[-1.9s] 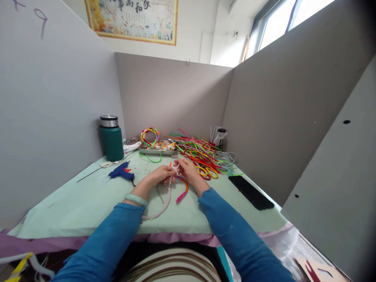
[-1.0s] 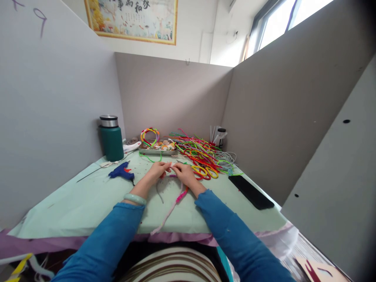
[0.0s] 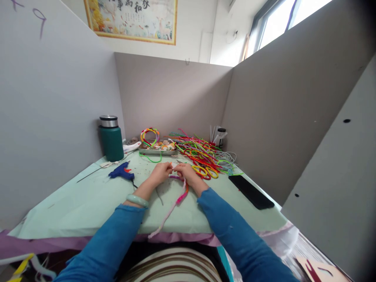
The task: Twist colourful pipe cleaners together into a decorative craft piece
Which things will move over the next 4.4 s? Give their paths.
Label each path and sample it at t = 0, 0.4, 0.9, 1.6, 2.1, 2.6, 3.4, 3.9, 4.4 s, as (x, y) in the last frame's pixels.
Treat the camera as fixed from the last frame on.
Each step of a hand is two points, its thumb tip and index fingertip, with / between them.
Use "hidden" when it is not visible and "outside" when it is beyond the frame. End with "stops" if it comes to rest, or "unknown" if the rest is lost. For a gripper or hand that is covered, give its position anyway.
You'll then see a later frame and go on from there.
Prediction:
pale pink pipe cleaner: (177, 202) (191, 202) (191, 193) (181, 139) (182, 155) (180, 160) (181, 158) (183, 154) (175, 155)
right hand: (174, 169)/(177, 171) (174, 168)/(176, 170) (175, 166)/(173, 163) (173, 166)/(173, 168) (172, 167)/(177, 175) (173, 247)/(167, 248) unknown

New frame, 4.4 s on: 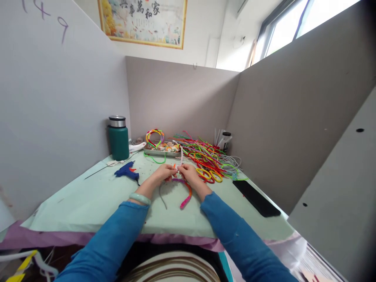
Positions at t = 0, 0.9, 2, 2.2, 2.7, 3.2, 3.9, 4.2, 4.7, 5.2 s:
headband wrapped in pink, orange and purple pipe cleaners: (179, 180) (179, 180) (182, 178) (182, 178) (183, 179) (185, 178) (188, 177) (187, 177) (186, 177) (187, 183)
left hand: (181, 170)/(176, 174) (174, 179)/(172, 178) (180, 172)/(175, 179) (180, 171)/(174, 177) (183, 175)/(175, 178) (182, 175)/(177, 178) (183, 173)/(181, 174) (182, 174)/(182, 172) stops

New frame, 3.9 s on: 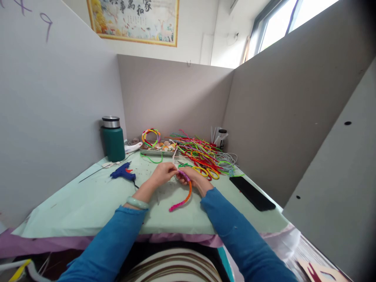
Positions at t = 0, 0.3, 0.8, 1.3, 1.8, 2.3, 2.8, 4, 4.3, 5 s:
headband wrapped in pink, orange and purple pipe cleaners: (184, 175) (183, 175) (182, 175) (183, 181) (186, 193) (186, 193) (186, 192) (184, 183) stops
pale pink pipe cleaner: (174, 156) (173, 155) (174, 155) (171, 155) (167, 155) (151, 163) (148, 173) (172, 163) (171, 162) (171, 165)
right hand: (176, 171)/(178, 176) (176, 171)/(177, 175) (178, 167)/(179, 171) (175, 170)/(176, 172) (175, 171)/(175, 172) (177, 171)/(176, 173) (177, 172)/(177, 173) (184, 166)/(182, 167) (183, 167)/(181, 168) (179, 168)/(178, 170)

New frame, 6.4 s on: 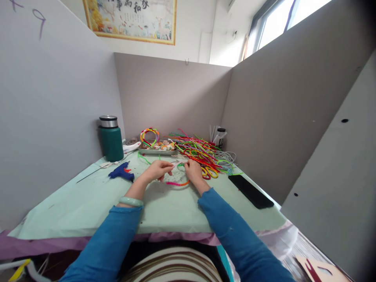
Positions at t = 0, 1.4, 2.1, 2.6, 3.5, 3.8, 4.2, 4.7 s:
headband wrapped in pink, orange and purple pipe cleaners: (184, 184) (183, 193) stops
pale pink pipe cleaner: (165, 161) (153, 169) (150, 169) (151, 168) (149, 162) (149, 162) (149, 164) (147, 173)
right hand: (187, 164)/(186, 166) (172, 172)/(173, 176) (172, 173)/(173, 176) (173, 174)/(172, 176) (175, 171)/(174, 173) stops

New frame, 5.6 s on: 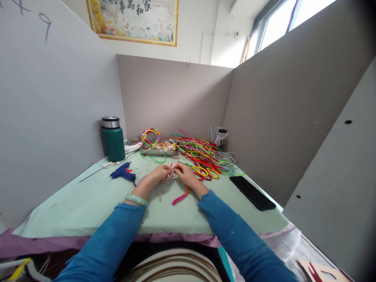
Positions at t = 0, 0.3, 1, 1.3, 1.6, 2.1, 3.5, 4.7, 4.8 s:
pale pink pipe cleaner: (156, 174) (151, 174) (166, 176) (165, 177) (165, 178) (165, 178) (161, 175) (148, 167) (148, 167)
left hand: (175, 171)/(173, 175) (173, 175)/(172, 176) (178, 169)/(171, 177) (177, 168)/(170, 176) (177, 167)/(170, 176) (175, 166)/(171, 174) (173, 158)/(168, 169) (176, 168)/(172, 174) (174, 168)/(170, 174)

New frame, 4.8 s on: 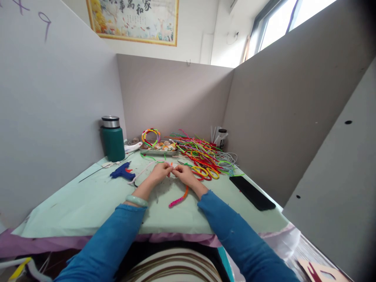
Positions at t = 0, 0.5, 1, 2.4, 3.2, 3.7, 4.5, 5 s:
pale pink pipe cleaner: (147, 167) (147, 165) (147, 164) (146, 177) (167, 179) (167, 178) (167, 176) (148, 179)
left hand: (174, 168)/(170, 174) (173, 168)/(173, 169) (172, 169)/(176, 168) (173, 170)/(173, 175) (174, 168)/(172, 172) unknown

